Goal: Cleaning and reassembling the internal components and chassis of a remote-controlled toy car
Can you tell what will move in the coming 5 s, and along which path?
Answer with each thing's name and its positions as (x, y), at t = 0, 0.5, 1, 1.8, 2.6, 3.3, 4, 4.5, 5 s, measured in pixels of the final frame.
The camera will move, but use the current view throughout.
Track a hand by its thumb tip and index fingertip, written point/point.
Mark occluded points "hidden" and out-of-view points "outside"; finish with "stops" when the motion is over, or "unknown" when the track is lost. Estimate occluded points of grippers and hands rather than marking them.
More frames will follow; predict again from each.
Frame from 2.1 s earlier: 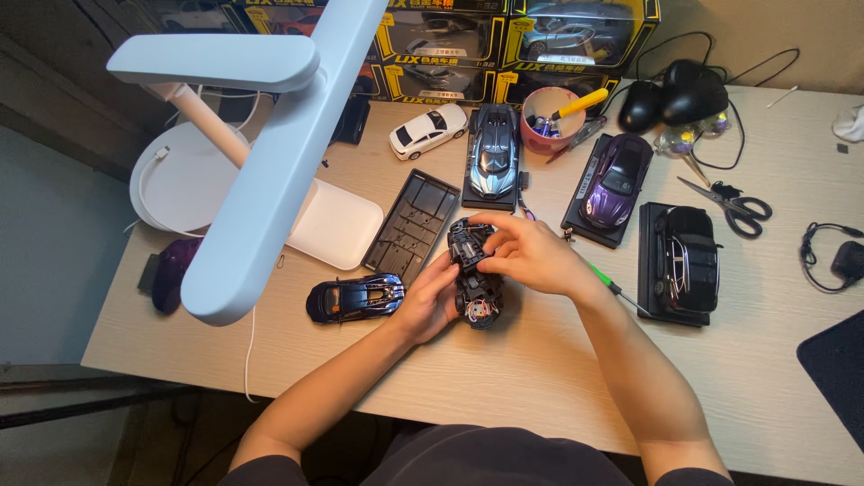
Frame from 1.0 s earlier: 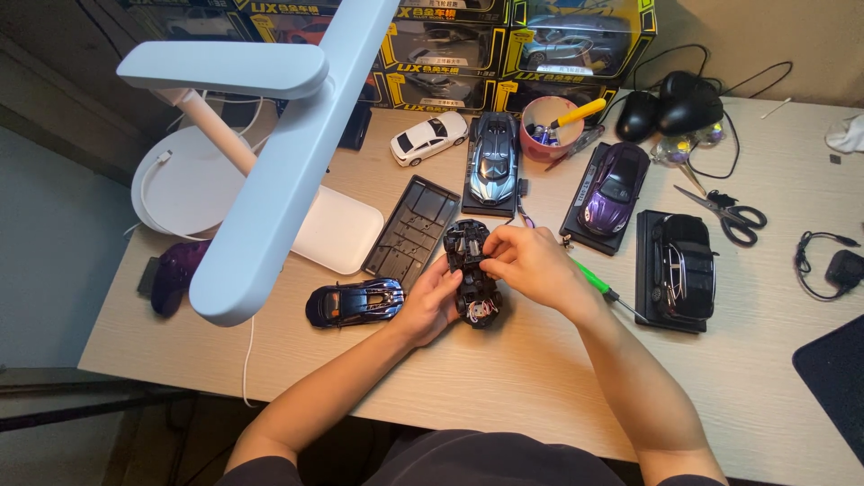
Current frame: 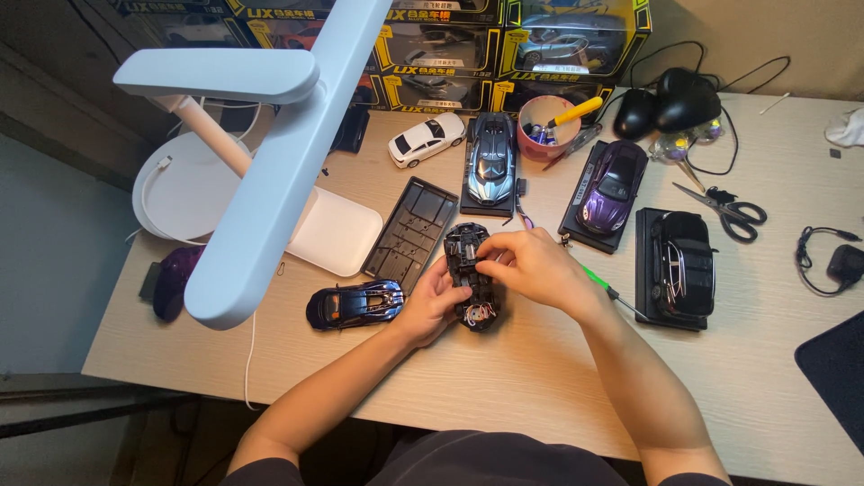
black toy car chassis with wiring: (473, 275) (471, 277) (474, 284) (503, 279) (502, 283) (503, 283) stops
left hand: (473, 291)/(472, 255) (472, 293)/(474, 254) (475, 290)/(480, 258) (495, 286)/(502, 264) (499, 289)/(505, 266) (496, 285)/(503, 267) (500, 288)/(504, 269) (493, 271)/(499, 268) (502, 279)/(502, 273)
right hand: (486, 268)/(481, 262) (481, 245)/(483, 230) (473, 262)/(475, 249) (514, 292)/(512, 258) (505, 289)/(505, 257) (508, 286)/(507, 258) (507, 287)/(505, 260) (520, 274)/(511, 265) (512, 281)/(508, 273)

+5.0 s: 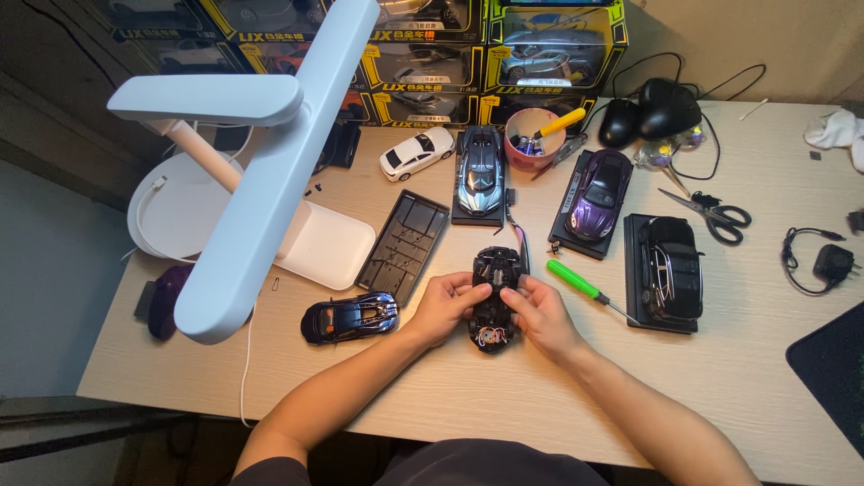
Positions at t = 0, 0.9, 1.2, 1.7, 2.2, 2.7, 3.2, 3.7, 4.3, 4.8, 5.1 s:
black toy car chassis with wiring: (494, 298) (492, 311) (491, 311) (492, 313) (491, 311) (434, 270) (472, 289) (475, 296) (473, 303) stops
left hand: (491, 288)/(492, 282) (485, 293)/(479, 299) (486, 291)/(480, 299) (485, 294)/(479, 301) (485, 294)/(479, 300) (419, 244)/(447, 252) (474, 277)/(474, 270) (481, 299)/(461, 282) (482, 314)/(451, 288) (363, 363)/(349, 295) (357, 347)/(350, 309)
right hand: (500, 290)/(496, 282) (502, 292)/(499, 297) (502, 290)/(499, 294) (501, 292)/(500, 297) (497, 287)/(494, 294) (505, 293)/(492, 301) (501, 298)/(492, 291) (489, 314)/(513, 294) (489, 325)/(500, 308) (482, 321)/(494, 314) (482, 319)/(493, 315)

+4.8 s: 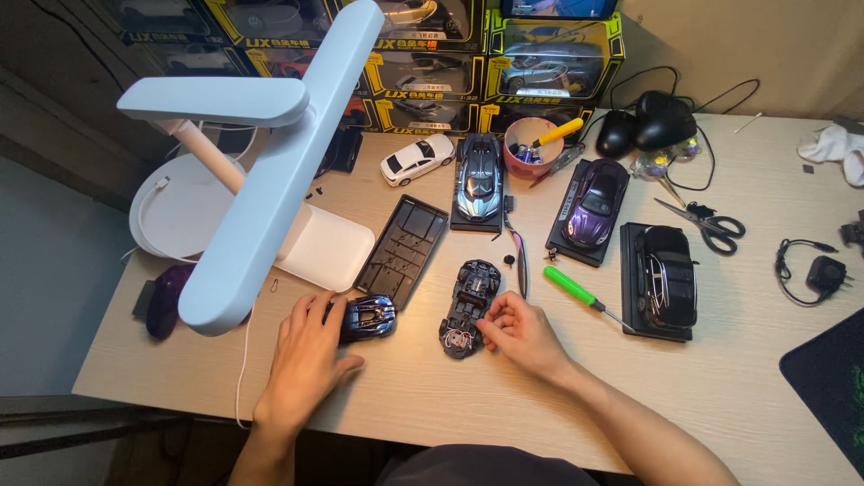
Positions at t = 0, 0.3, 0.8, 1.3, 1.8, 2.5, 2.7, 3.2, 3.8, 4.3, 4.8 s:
dark blue toy car body shell: (350, 320) (351, 324) (354, 337) (387, 330) (416, 328) (446, 312) (462, 306) (472, 305) (471, 306) (471, 300) (473, 297)
left hand: (360, 366)/(348, 297) (355, 350)/(348, 312) (356, 361)/(344, 330) (400, 354)/(374, 322) (432, 351)/(411, 298) (470, 313)/(424, 293) (488, 309)/(442, 288) (491, 311)/(458, 286) (491, 312)/(459, 283) (488, 315)/(464, 284) (481, 318)/(463, 267)
right hand: (479, 325)/(491, 319) (479, 323)/(490, 320) (479, 322)/(490, 319) (479, 322)/(489, 320) (480, 323)/(491, 320) (523, 289)/(519, 309) stops

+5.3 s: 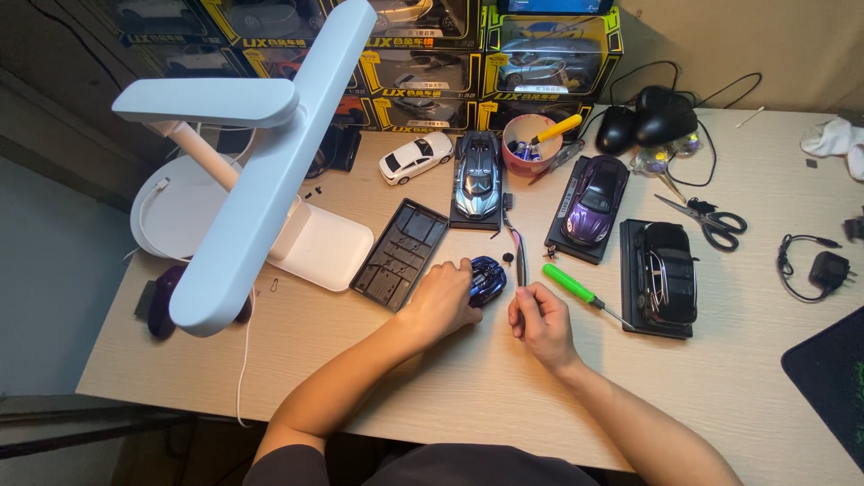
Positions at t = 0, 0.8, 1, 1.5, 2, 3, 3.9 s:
black toy car chassis with wiring: hidden hidden hidden hidden hidden (460, 309) (467, 325)
dark blue toy car body shell: (467, 292) (465, 270) (471, 267) (497, 248) (493, 249) hidden hidden
left hand: (474, 314)/(460, 271) (474, 310)/(485, 245) (479, 303)/(492, 227) (471, 273)/(494, 217) (493, 284)/(498, 200) (463, 286)/(486, 303) (484, 307)/(495, 303)
right hand: (519, 288)/(515, 312) (485, 269)/(479, 248) (493, 261)/(495, 243) (514, 242)/(517, 229) (517, 242)/(502, 241) (562, 239)/(555, 228) (450, 262)/(445, 262)

